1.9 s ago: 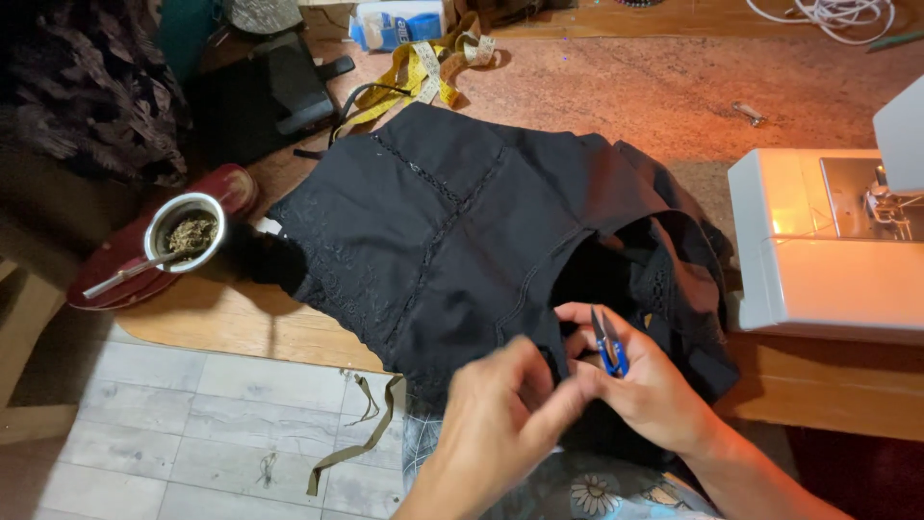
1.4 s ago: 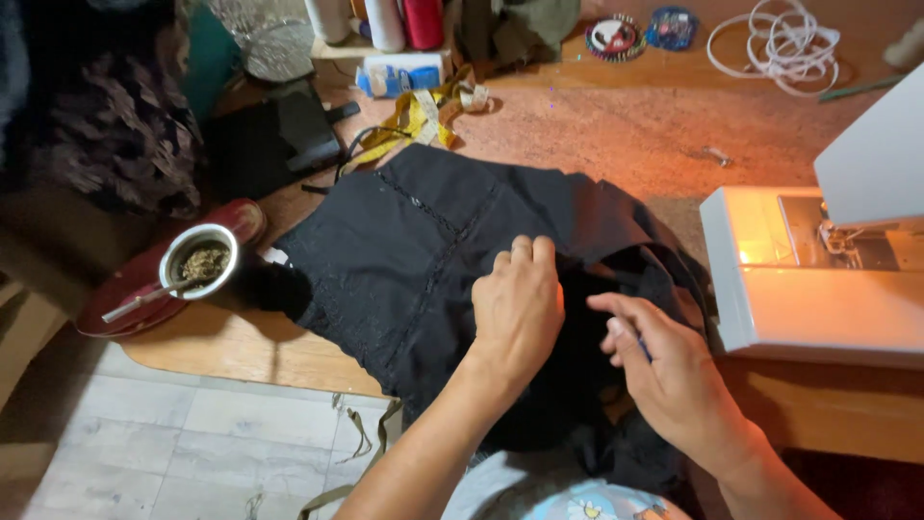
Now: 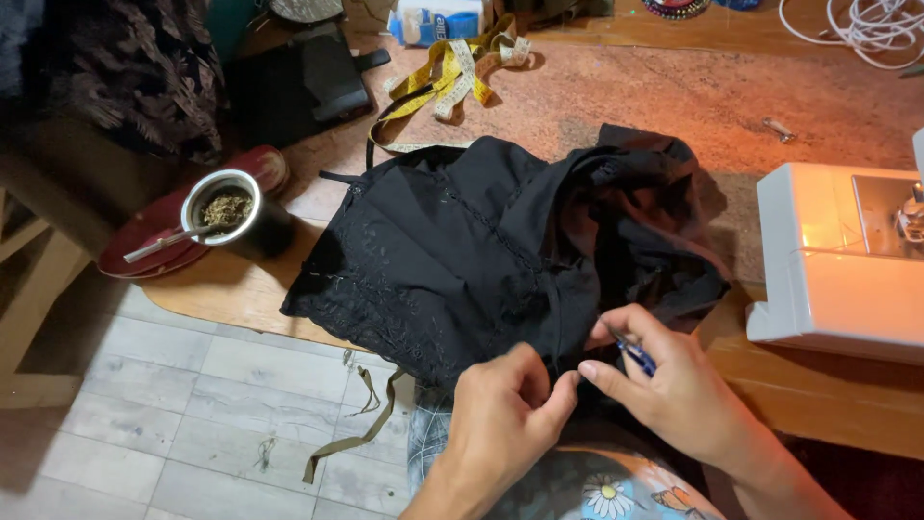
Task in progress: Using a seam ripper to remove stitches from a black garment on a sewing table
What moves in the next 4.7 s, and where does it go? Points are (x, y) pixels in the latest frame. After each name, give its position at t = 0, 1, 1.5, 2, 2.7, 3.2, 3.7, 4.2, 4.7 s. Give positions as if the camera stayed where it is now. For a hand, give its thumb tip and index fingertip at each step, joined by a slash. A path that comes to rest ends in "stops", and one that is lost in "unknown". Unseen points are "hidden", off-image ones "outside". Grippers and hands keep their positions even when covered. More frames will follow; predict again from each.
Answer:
black lace-trimmed garment: (505, 263) (519, 263) (531, 269) (545, 273) stops
blue thread snips: (631, 351) (634, 337) (656, 340) (674, 437) (660, 426) (660, 424) (658, 424) (658, 424) (660, 432)
left hand: (572, 374)/(537, 395) (581, 349)/(572, 354) (590, 371)/(583, 365) (607, 375)/(599, 370) (600, 371)/(596, 360) stops
right hand: (586, 366)/(596, 341) (603, 335)/(604, 331) (619, 338)/(623, 322) (678, 405)/(641, 435) (650, 391)/(633, 430) (647, 388)/(634, 427) (646, 388)/(633, 427) (645, 392)/(635, 430) (647, 402)/(642, 440)

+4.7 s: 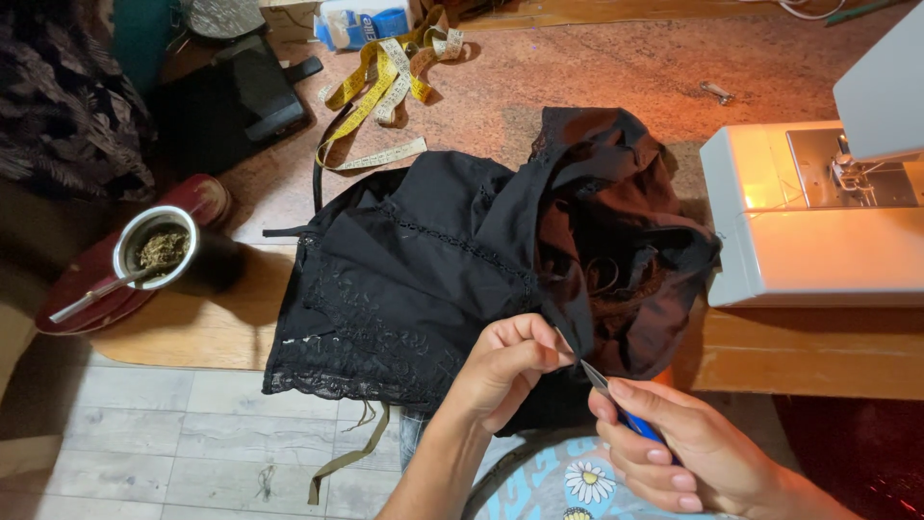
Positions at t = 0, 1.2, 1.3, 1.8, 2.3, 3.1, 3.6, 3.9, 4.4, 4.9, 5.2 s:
blue thread snips: (627, 413) (627, 318) (625, 320) (657, 310) (620, 408) (617, 403) (616, 405) (616, 405) (615, 404) (616, 404) (620, 396)
right hand: (612, 385)/(610, 424) (583, 346)/(604, 329) (584, 347)/(601, 330) (613, 333)/(625, 321) (604, 373)/(597, 412) (596, 368)/(595, 405) (598, 370)/(595, 408) (599, 370)/(594, 408) (595, 370)/(595, 407) (597, 365)/(594, 406) (599, 360)/(595, 397)

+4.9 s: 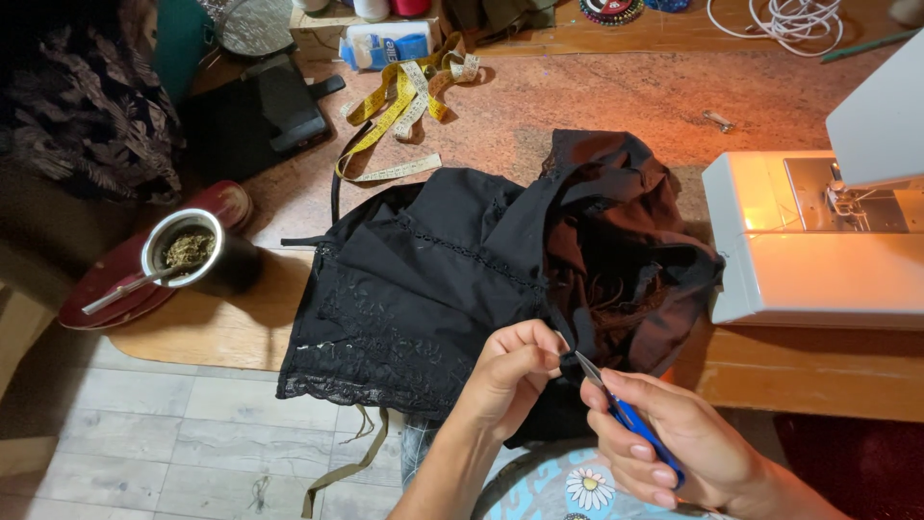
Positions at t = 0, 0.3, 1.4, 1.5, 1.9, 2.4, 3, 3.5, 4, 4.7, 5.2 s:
blue thread snips: (622, 412) (626, 404) (664, 364) (644, 327) (631, 320) (628, 320) (634, 396) (619, 401) (617, 399) (643, 305) (621, 309)
left hand: (556, 364)/(554, 357) (551, 368)/(551, 363) (552, 368)/(551, 361) (559, 367)/(556, 363) (566, 349)/(547, 347) (558, 341)/(551, 342) (556, 351)/(548, 349) (561, 351)/(551, 350) (560, 354)/(553, 351) (549, 364)/(550, 354) (560, 337)/(544, 332)
right hand: (604, 373)/(601, 413) (606, 368)/(602, 405) (634, 354)/(628, 357) (603, 349)/(616, 327) (584, 342)/(606, 327) (590, 335)/(595, 324) (625, 359)/(602, 403) (599, 354)/(593, 405) (593, 354)/(593, 406) (593, 327)/(613, 309) (572, 325)/(598, 314)

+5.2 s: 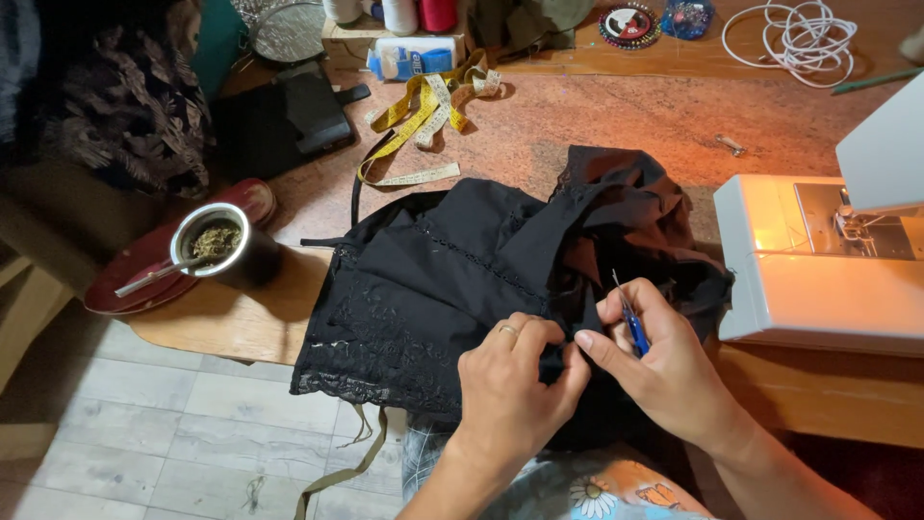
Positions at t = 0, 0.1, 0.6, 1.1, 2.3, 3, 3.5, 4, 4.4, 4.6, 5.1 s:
blue thread snips: (632, 322) (634, 323) (624, 331) (626, 326) (608, 401) (609, 401) (612, 402) (599, 398) (600, 398) (599, 400) (607, 388)
left hand: (573, 346)/(559, 340) (578, 351)/(561, 342) (567, 345)/(559, 345) (559, 348)/(555, 352) (558, 353)/(548, 351) (555, 356)/(548, 354) (543, 359)/(533, 351) stops
right hand: (585, 336)/(610, 326) (587, 336)/(608, 327) (585, 339)/(596, 332) (587, 335)/(599, 325) (596, 363)/(578, 403) (589, 361)/(584, 402) (597, 358)/(586, 405) (580, 358)/(575, 401) (581, 357)/(575, 400) (578, 358)/(572, 400) (593, 347)/(582, 387)

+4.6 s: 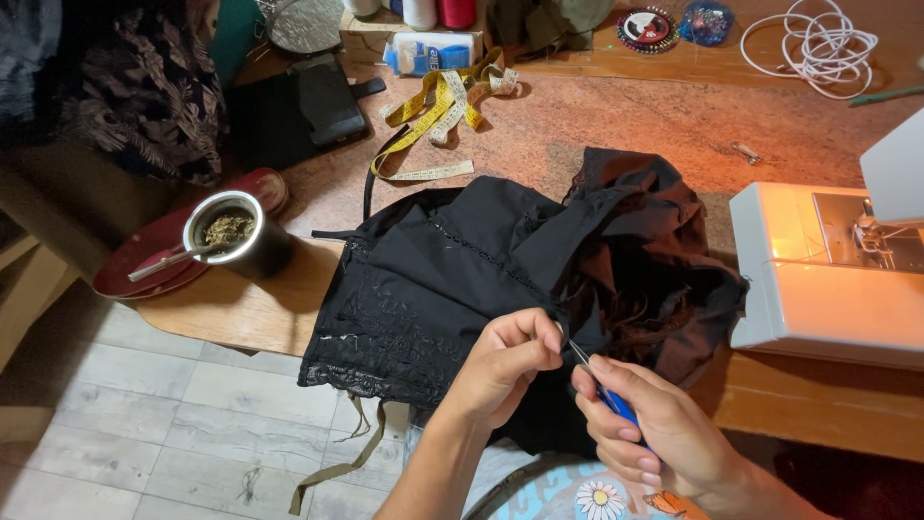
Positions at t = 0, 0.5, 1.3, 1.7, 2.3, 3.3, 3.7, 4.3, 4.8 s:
blue thread snips: (614, 400) (622, 388) (618, 392) (613, 392) (660, 405) (634, 305) (650, 361) (615, 386) (613, 387)
left hand: (559, 361)/(551, 352) (555, 362)/(547, 354) (556, 359)/(549, 352) (555, 357)/(549, 350) (552, 361)/(545, 352) (553, 327)/(547, 331) (558, 332)/(554, 334) stops
right hand: (593, 358)/(586, 400) (608, 347)/(596, 387) (605, 353)/(594, 395) (598, 353)/(588, 394) (634, 357)/(625, 376) (587, 316)/(617, 308) (651, 334)/(609, 347) (595, 340)/(582, 383) (586, 341)/(583, 383)

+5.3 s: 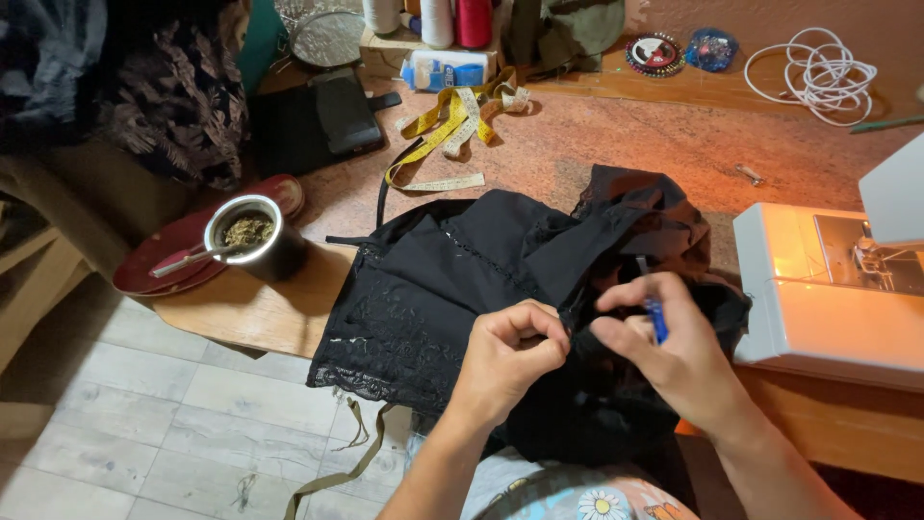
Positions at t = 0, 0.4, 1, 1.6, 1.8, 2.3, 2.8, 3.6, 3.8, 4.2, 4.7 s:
blue thread snips: (653, 309) (622, 313) (617, 307) (623, 309) (626, 309) (633, 392) (621, 396) (619, 397) (619, 395) (619, 396) (623, 404)
right hand: (605, 324)/(624, 308) (580, 337)/(607, 323) (576, 331)/(606, 317) (576, 333)/(609, 321) (579, 330)/(612, 322) (630, 358)/(599, 388) (599, 351)/(588, 394) (591, 350)/(590, 390) (588, 350)/(592, 390) (588, 350)/(593, 389) (593, 358)/(593, 398)

